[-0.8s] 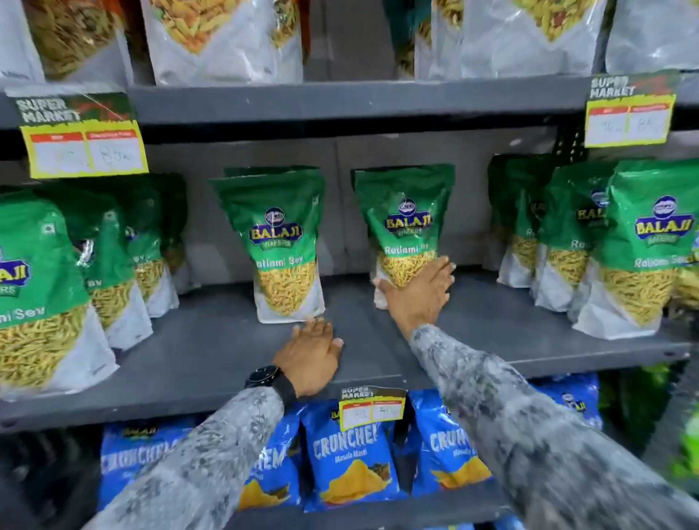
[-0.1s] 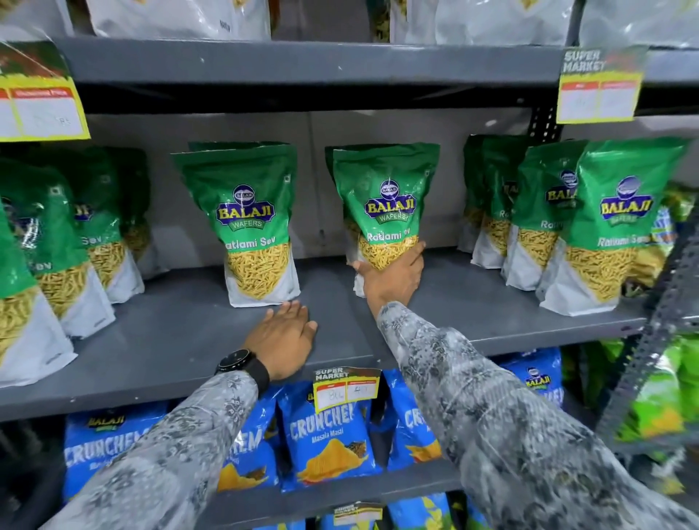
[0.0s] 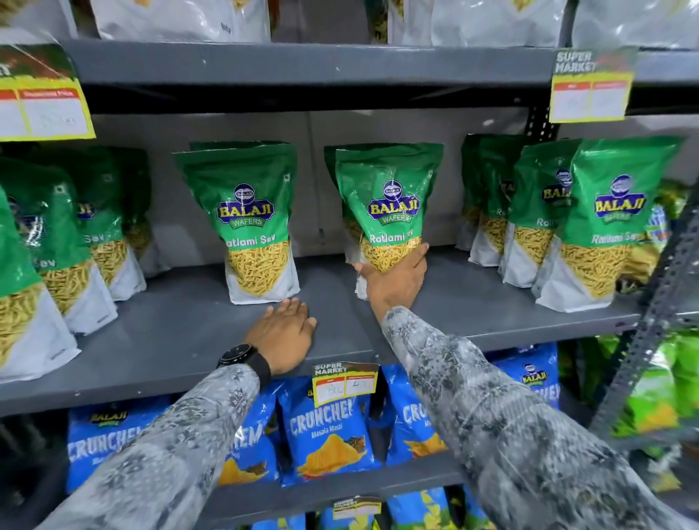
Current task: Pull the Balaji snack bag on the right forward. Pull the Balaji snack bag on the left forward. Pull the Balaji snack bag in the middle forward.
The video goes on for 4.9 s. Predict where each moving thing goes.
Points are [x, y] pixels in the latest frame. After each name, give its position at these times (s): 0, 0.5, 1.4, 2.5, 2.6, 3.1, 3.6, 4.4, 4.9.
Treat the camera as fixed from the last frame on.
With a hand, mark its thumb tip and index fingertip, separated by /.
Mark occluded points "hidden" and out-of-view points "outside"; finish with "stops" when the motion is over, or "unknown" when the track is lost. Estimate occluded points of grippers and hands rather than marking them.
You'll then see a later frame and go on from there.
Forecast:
green Balaji Ratlami Sev bag: [389, 216] [421, 238] [428, 248] [418, 237] stops
green Balaji Ratlami Sev bag: [249, 224] [249, 224] [249, 224] [249, 224] [249, 224] [249, 224] [248, 223] [233, 250] [226, 266]
left hand: [312, 318]/[303, 302] [310, 320]/[303, 308] [310, 320]/[302, 305] [311, 318]/[301, 303] [310, 316]/[302, 302] [177, 316]/[174, 306] [167, 322]/[168, 329] stops
right hand: [358, 263]/[428, 250] [377, 294]/[465, 276] [455, 334]/[522, 314] [396, 307]/[456, 272] [395, 302]/[461, 272] [236, 297]/[296, 251] [211, 271]/[296, 247] [198, 313]/[286, 273] [187, 339]/[287, 295]

